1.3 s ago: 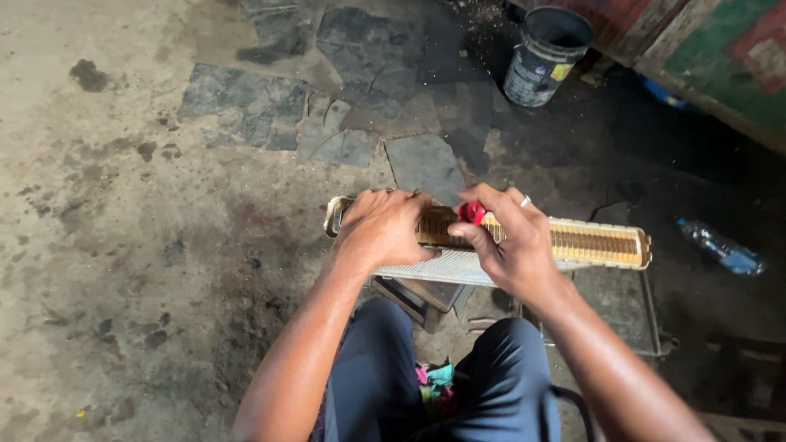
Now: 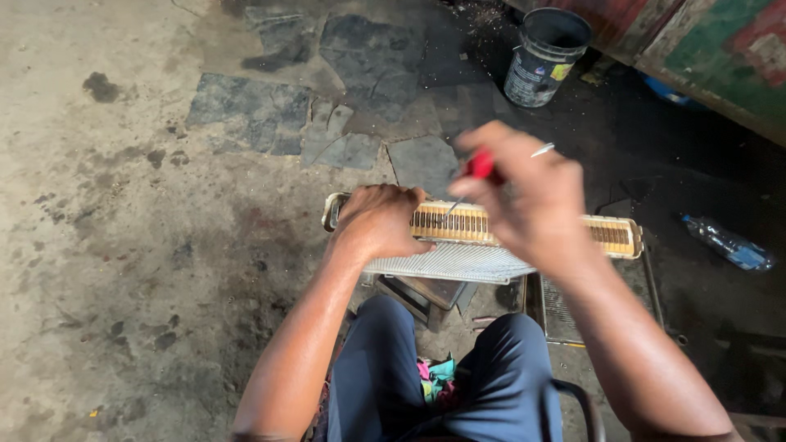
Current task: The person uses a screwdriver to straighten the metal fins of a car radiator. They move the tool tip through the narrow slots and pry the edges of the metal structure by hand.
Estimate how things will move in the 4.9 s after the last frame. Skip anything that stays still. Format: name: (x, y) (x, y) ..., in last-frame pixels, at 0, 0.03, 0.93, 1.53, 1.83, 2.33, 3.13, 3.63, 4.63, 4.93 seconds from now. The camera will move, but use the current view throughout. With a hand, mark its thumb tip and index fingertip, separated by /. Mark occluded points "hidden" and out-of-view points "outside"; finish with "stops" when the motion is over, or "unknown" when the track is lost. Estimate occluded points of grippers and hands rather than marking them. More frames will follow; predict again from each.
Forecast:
red-handled screwdriver: (476, 169) (461, 183) (447, 224) (445, 216) (485, 184) (481, 202) (491, 171) (452, 204) (513, 156) (499, 151)
right hand: (448, 191)/(465, 148) (437, 201)/(450, 161) (434, 237)/(440, 203) (430, 234)/(437, 203) (462, 201)/(474, 170) (455, 212)/(472, 183) (468, 185)/(490, 145) (439, 223)/(447, 188) (632, 33)/outside (600, 25)/outside

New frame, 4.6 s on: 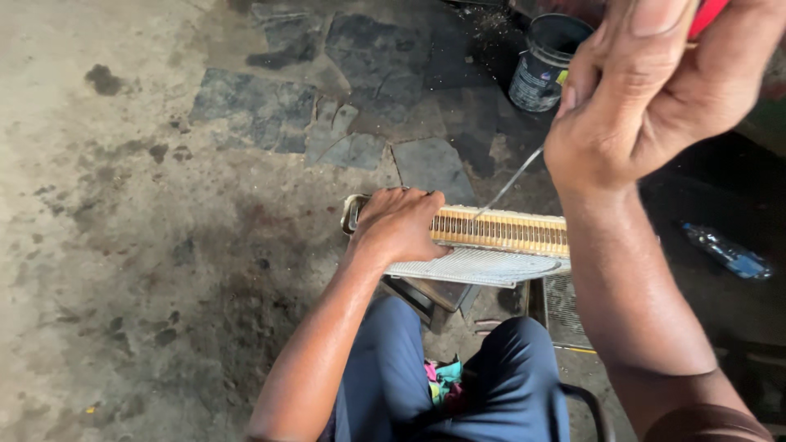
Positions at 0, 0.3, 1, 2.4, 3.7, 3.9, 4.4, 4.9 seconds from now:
red-handled screwdriver: (540, 150) (522, 147) (497, 112) (461, 207) (481, 153) (459, 203) (508, 173) (458, 202)
right hand: (666, 32)/outside (629, 25)/outside (471, 116)/(470, 91) (454, 222)/(451, 192) (471, 171)/(478, 135) (459, 210)/(451, 178) (505, 190)/(516, 144) (455, 211)/(452, 178)

